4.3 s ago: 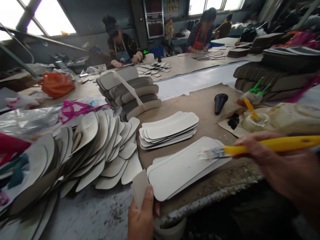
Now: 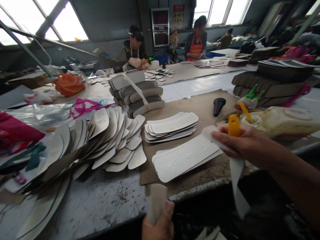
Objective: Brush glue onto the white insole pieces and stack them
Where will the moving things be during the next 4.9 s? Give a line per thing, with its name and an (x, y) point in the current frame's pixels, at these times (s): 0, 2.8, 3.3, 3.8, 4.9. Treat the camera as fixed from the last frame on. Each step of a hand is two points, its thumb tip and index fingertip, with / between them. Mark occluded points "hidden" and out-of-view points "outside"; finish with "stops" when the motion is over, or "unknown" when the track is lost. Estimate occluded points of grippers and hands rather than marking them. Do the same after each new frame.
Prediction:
yellow-handled glue brush: (234, 132) (224, 137) (233, 135) (242, 134) (237, 129)
bunch of pale fabric strips: (157, 204) hidden hidden (144, 177) hidden
pale fabric strip: (233, 163) (186, 161) (186, 160) (192, 158) (188, 157)
right hand: (207, 140)/(216, 147) (217, 134)/(215, 138) (218, 132)/(220, 137) (220, 133)/(228, 141) (216, 130)/(222, 134)

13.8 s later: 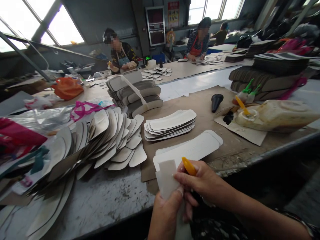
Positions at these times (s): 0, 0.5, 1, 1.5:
yellow-handled glue brush: (191, 170) (195, 175) (197, 171) (195, 145)
bunch of pale fabric strips: (169, 183) (171, 187) (164, 182) (140, 181)
pale fabric strip: hidden hidden (180, 190) (198, 158)
left hand: (185, 184)/(192, 200) (187, 187)/(192, 193) (182, 181)/(181, 185) (155, 177)/(155, 181)
right hand: (173, 175)/(181, 183) (179, 176)/(183, 183) (179, 168)/(185, 176) (183, 148)/(193, 153)

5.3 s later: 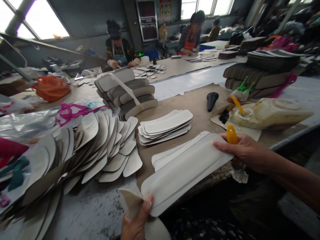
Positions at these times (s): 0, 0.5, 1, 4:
yellow-handled glue brush: (233, 142) (227, 138) (213, 118) (241, 134)
bunch of pale fabric strips: (133, 203) (127, 182) (122, 163) (144, 183)
white insole piece: (187, 172) (178, 169) (170, 147) (165, 121)
pale fabric strip: (186, 169) (177, 167) (170, 145) (165, 120)
right hand: (215, 143)/(222, 149) (215, 135)/(219, 150) (197, 124)/(208, 127) (236, 129)/(235, 130)

